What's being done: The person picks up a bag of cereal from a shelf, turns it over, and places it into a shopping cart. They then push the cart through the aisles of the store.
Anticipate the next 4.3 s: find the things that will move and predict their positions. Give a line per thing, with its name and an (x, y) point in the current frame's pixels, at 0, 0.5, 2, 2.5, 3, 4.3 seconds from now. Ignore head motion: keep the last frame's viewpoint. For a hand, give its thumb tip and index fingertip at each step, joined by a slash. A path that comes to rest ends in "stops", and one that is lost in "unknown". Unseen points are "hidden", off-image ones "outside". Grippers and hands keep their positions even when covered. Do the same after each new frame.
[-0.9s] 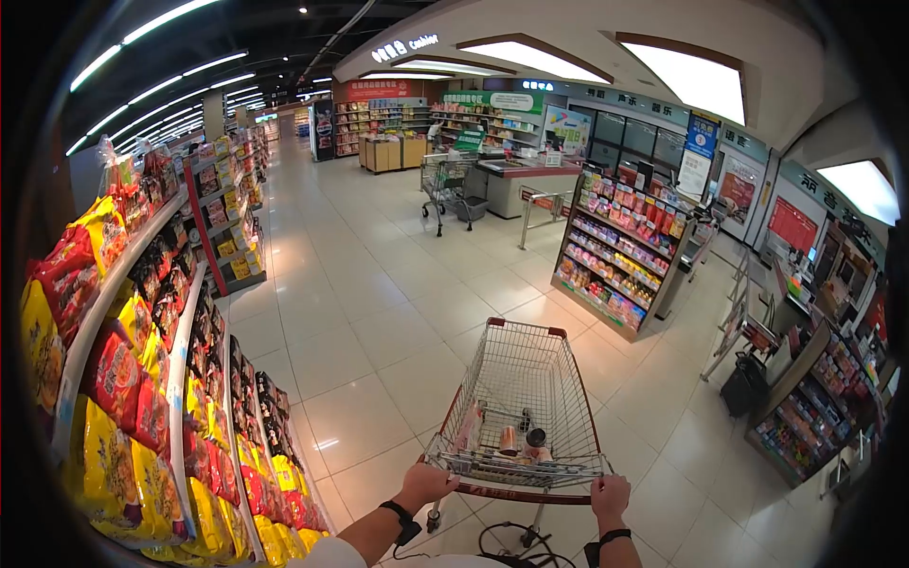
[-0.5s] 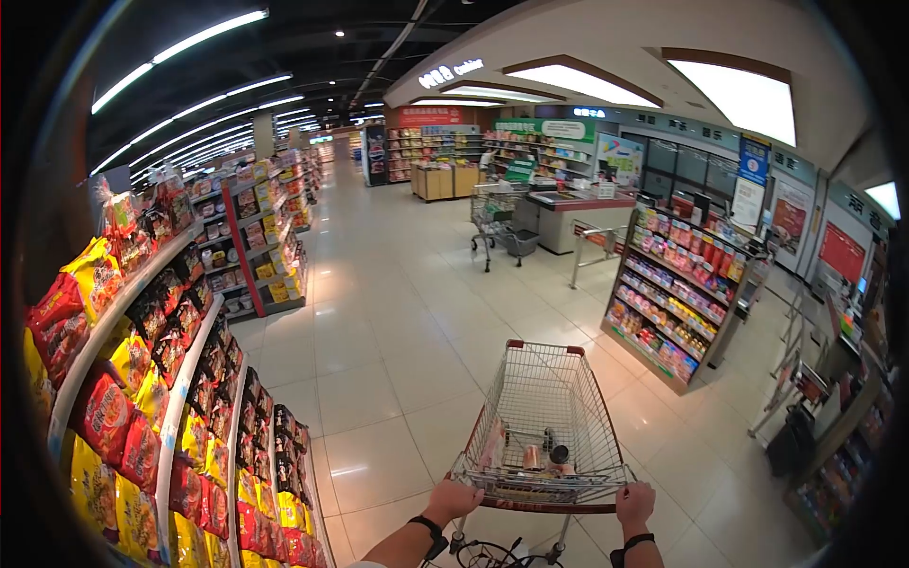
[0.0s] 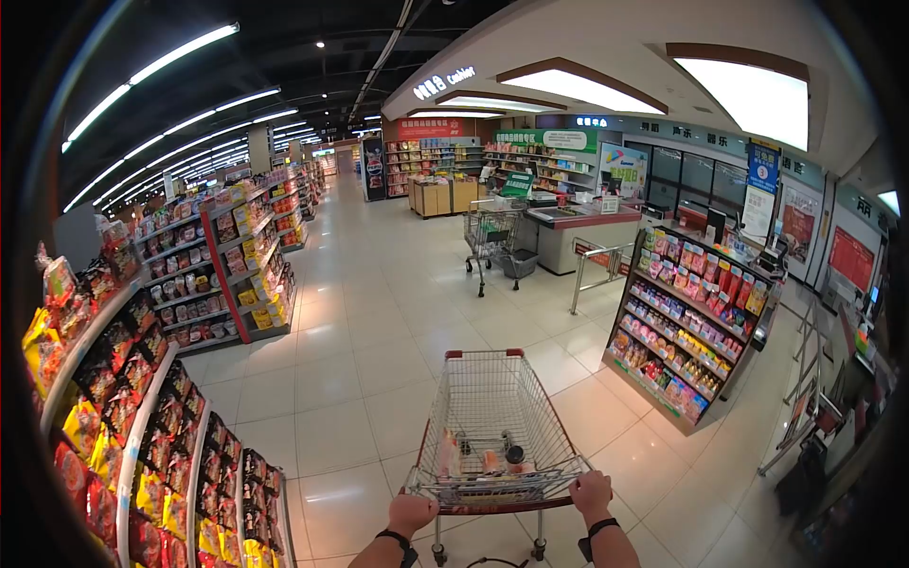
metal shopping cart with red handle: (493, 433) (454, 368) (351, 300) (313, 295) (283, 292) (207, 303)
left hand: (435, 501)/(421, 512) (407, 419)/(398, 428) (358, 341)/(356, 349) (325, 330)/(324, 339) (297, 321)/(298, 329) (214, 329)/(215, 335)
right hand: (575, 481)/(580, 485) (522, 408)/(529, 411) (406, 300)/(411, 302) (365, 291)/(369, 292) (325, 285)/(329, 286) (236, 297)/(239, 299)

